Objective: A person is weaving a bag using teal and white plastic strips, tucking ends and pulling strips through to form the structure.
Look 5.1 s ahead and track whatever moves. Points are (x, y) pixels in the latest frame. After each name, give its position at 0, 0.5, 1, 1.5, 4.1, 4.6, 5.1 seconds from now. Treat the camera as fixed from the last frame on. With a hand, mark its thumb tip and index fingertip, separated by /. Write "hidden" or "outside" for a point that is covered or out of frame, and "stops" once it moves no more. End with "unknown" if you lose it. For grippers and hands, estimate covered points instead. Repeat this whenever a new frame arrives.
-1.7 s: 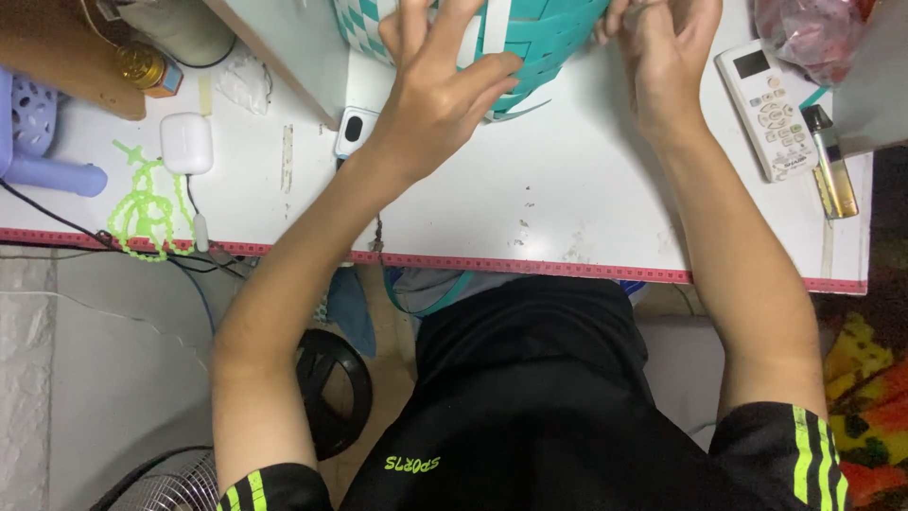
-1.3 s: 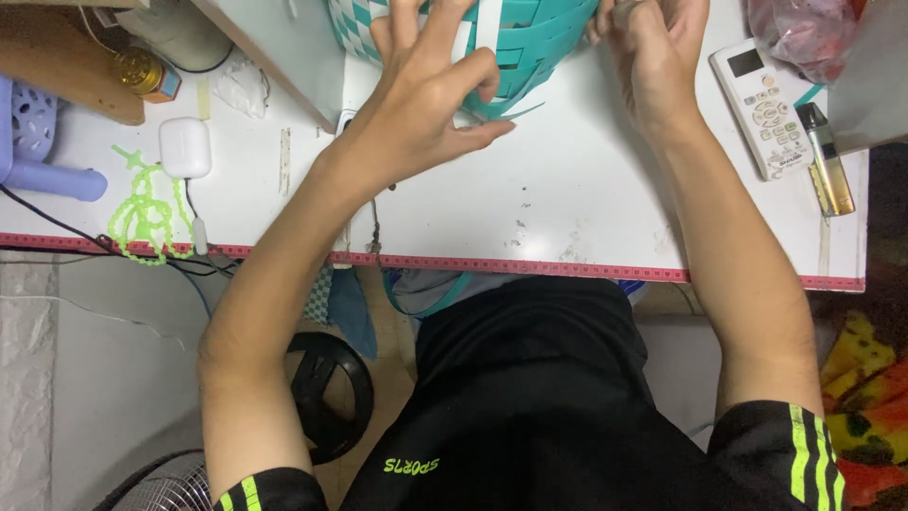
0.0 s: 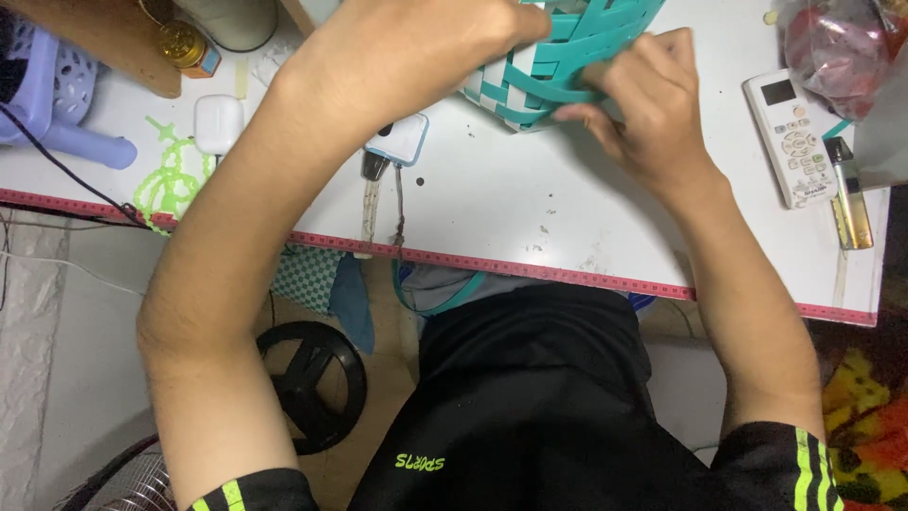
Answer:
teal and white woven bag: (546, 43) (554, 33) (540, 26) (539, 23) (540, 35) (550, 35) (537, 51)
left hand: (471, 21)/(485, 41) (543, 85)/(548, 50) (569, 68)/(527, 76) (537, 73)/(505, 98) unknown
right hand: (552, 113)/(585, 82) (580, 56)/(604, 74) (695, 6)/outside (660, 12)/outside (669, 17)/(661, 51) (685, 1)/outside (569, 73)/outside

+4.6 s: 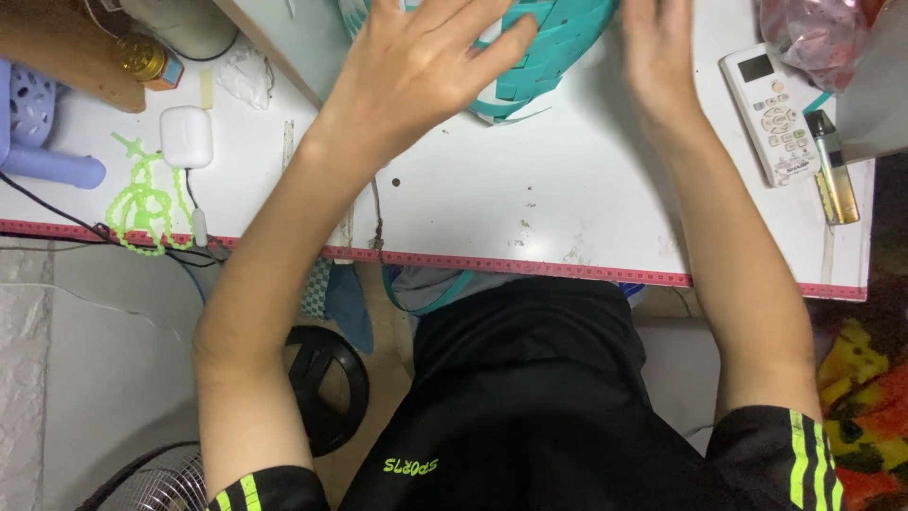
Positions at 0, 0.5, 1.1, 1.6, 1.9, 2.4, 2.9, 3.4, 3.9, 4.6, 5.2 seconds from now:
teal and white woven bag: (511, 26) (500, 43) (493, 42) (481, 45) (484, 41) (488, 42) (488, 47) (482, 43) (486, 45) stops
left hand: (461, 3)/(517, 24) (471, 50)/(520, 13) unknown
right hand: outside (533, 64)/outside (572, 32)/outside unknown

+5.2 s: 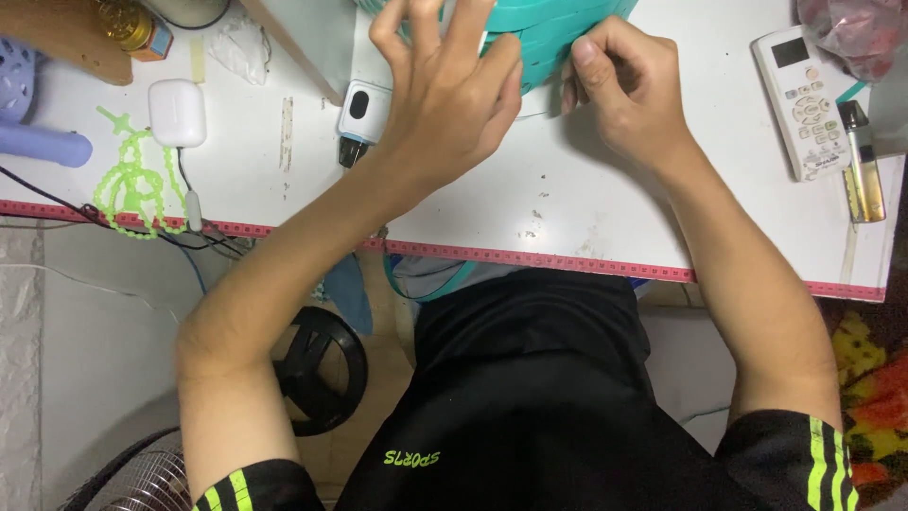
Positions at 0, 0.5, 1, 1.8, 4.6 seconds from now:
left hand: (493, 50)/(490, 73) (518, 30)/(504, 61) (488, 31)/(508, 44) outside (504, 76)/(472, 103)
right hand: (577, 42)/(582, 79) outside outside (633, 19)/outside (539, 12)/outside

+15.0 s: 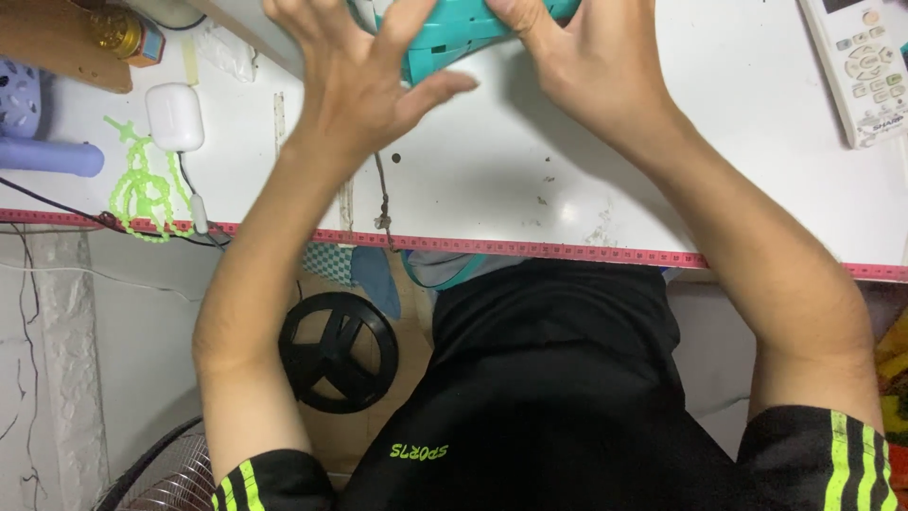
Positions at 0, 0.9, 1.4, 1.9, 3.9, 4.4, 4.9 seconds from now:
teal and white woven bag: (461, 17) (476, 8) (468, 4) (472, 7) (478, 13) (493, 11) (494, 7)

